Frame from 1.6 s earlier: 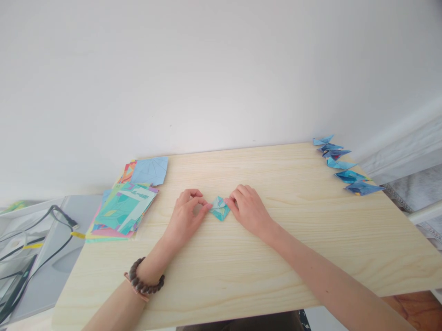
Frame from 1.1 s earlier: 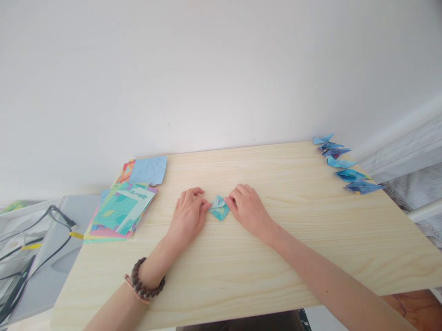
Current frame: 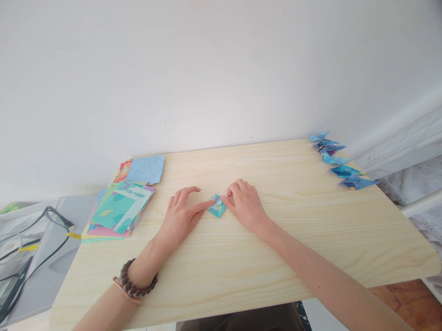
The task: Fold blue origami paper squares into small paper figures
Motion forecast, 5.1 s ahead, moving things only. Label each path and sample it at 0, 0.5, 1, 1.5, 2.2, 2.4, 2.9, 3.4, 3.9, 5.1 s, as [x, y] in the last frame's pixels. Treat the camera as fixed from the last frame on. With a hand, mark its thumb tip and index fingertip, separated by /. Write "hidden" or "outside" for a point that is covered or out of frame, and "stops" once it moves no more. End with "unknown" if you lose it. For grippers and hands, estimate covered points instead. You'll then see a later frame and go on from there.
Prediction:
folded teal origami paper: [218, 207] [219, 207] [219, 207] [218, 207] [218, 207] [219, 207] [217, 208] [216, 207] [216, 198] [217, 207]
left hand: [203, 207]/[215, 201] [208, 206]/[218, 198] [211, 204]/[218, 197] [210, 204]/[217, 194] [209, 205]/[218, 197] [209, 205]/[218, 197] [214, 210]/[219, 196] [211, 216]/[218, 198] [211, 205]/[214, 208] [214, 205]/[216, 201]
right hand: [225, 197]/[231, 197] [225, 197]/[230, 199] [226, 197]/[229, 196] [223, 200]/[229, 196] [229, 199]/[229, 196] [226, 199]/[229, 196] [224, 200]/[228, 196] [226, 212]/[220, 204] [225, 199]/[222, 202] [224, 204]/[221, 203]

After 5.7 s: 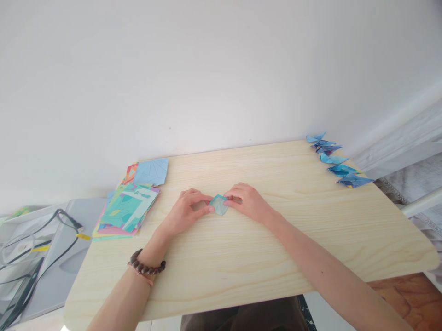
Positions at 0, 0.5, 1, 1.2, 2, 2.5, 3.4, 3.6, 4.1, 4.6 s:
left hand: [213, 207]/[214, 202] [210, 206]/[213, 206] [206, 211]/[216, 210] [205, 212]/[216, 210] [217, 212]/[211, 212] [216, 213]/[212, 207] [216, 216]/[213, 205] [216, 215]/[213, 207] stops
right hand: [225, 204]/[225, 201] [228, 204]/[224, 203] [235, 204]/[223, 206] [235, 203]/[224, 206] [234, 209]/[224, 205] [235, 209]/[226, 205] [239, 209]/[231, 207] [239, 210]/[231, 207] [236, 209]/[230, 205] [235, 210]/[220, 204]

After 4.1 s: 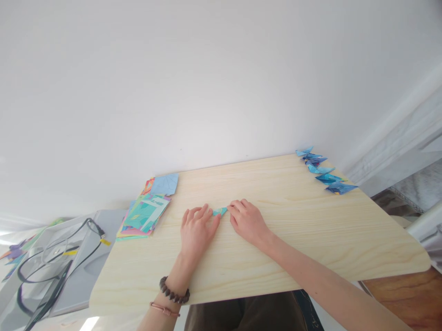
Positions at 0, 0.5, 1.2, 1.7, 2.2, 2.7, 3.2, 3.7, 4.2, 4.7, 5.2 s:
folded teal origami paper: [220, 211] [219, 212] [220, 213] [219, 196] [221, 195] [222, 197] [222, 198] [223, 200] [224, 202] [224, 202] [226, 199]
left hand: [217, 218]/[215, 213] [217, 217]/[214, 213] [218, 217]/[214, 211] [218, 197]/[217, 194] [218, 195]/[218, 190] [218, 195]/[217, 194] [218, 194]/[218, 194] [221, 196]/[222, 195] [221, 197]/[222, 199] [221, 197]/[219, 197] [226, 208]/[225, 192]
right hand: [233, 214]/[229, 211] [232, 215]/[220, 210] [233, 212]/[227, 209] [227, 198]/[227, 197] [229, 197]/[226, 195] [229, 197]/[226, 198] [228, 199]/[224, 198] [228, 206]/[226, 198] [227, 205]/[227, 203] [228, 201]/[231, 203] [231, 197]/[232, 200]

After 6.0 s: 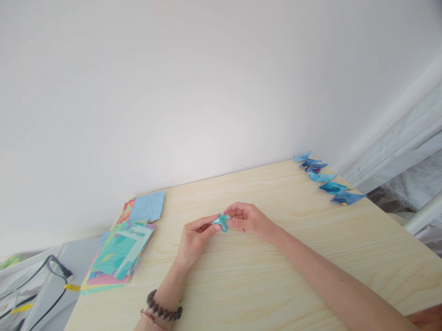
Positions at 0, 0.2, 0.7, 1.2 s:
right hand: [230, 224]/[226, 215] [229, 221]/[226, 216] [228, 218]/[226, 217] [227, 215]/[225, 215]

